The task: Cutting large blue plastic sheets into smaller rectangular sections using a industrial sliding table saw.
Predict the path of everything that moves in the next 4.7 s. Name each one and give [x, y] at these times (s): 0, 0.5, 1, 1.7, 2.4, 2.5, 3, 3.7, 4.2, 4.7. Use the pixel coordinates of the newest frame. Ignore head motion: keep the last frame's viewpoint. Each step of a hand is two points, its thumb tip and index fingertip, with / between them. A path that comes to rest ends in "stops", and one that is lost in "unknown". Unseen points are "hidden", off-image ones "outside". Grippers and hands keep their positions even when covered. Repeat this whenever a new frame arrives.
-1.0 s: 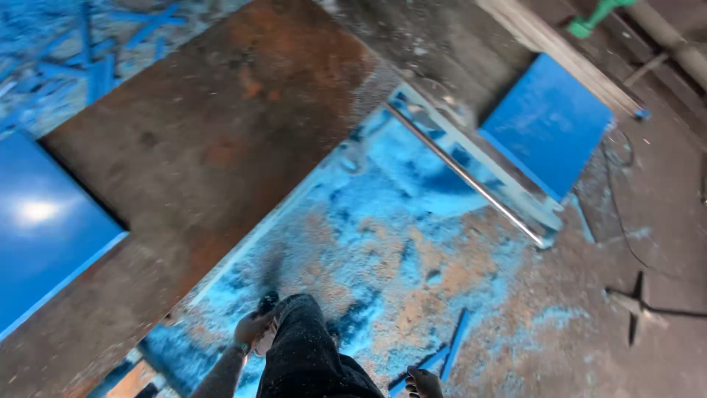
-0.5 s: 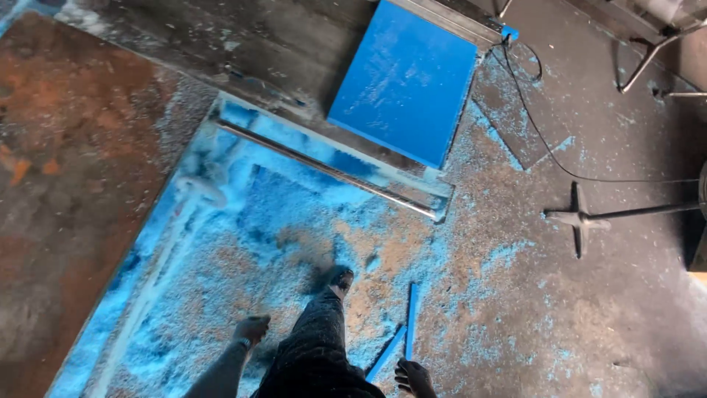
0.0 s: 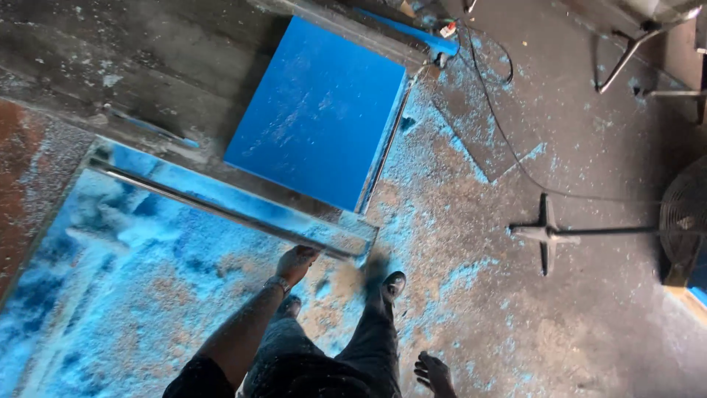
blue rectangular plastic sheet: [319, 112] [319, 112] [309, 96] [306, 118] [315, 102] [316, 100] [331, 101] [342, 126] [334, 125] [334, 123]
left hand: [317, 253]/[311, 256] [343, 195]/[323, 193] [359, 170]/[317, 166] [356, 180]/[321, 186] [359, 163]/[324, 177] [360, 163]/[323, 177] [376, 156]/[337, 165] [407, 141]/[365, 126] [407, 143]/[359, 125] [400, 142]/[354, 124]
right hand: [422, 348]/[418, 353] [458, 232]/[453, 234] [401, 113]/[401, 104] [390, 100]/[374, 83] [389, 81]/[372, 66] [389, 79]/[372, 64] [404, 84]/[386, 66] [419, 109]/[392, 77] [414, 111]/[388, 78] [411, 110]/[384, 76]

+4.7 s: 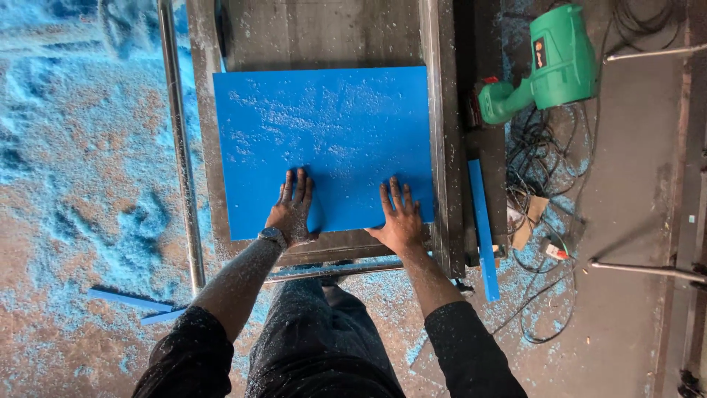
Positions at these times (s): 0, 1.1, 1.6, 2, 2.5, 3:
blue rectangular plastic sheet: [326, 151] [325, 147] [323, 142] [321, 139] stops
left hand: [319, 237]/[306, 178] [320, 235]/[303, 177] [317, 231]/[300, 172] [317, 227]/[300, 168] [317, 223]/[299, 164] [321, 223]/[302, 164]
right hand: [365, 231]/[382, 184] [367, 225]/[381, 178] [366, 221]/[379, 172] [364, 218]/[378, 169] [364, 214]/[377, 165] [368, 213]/[380, 164]

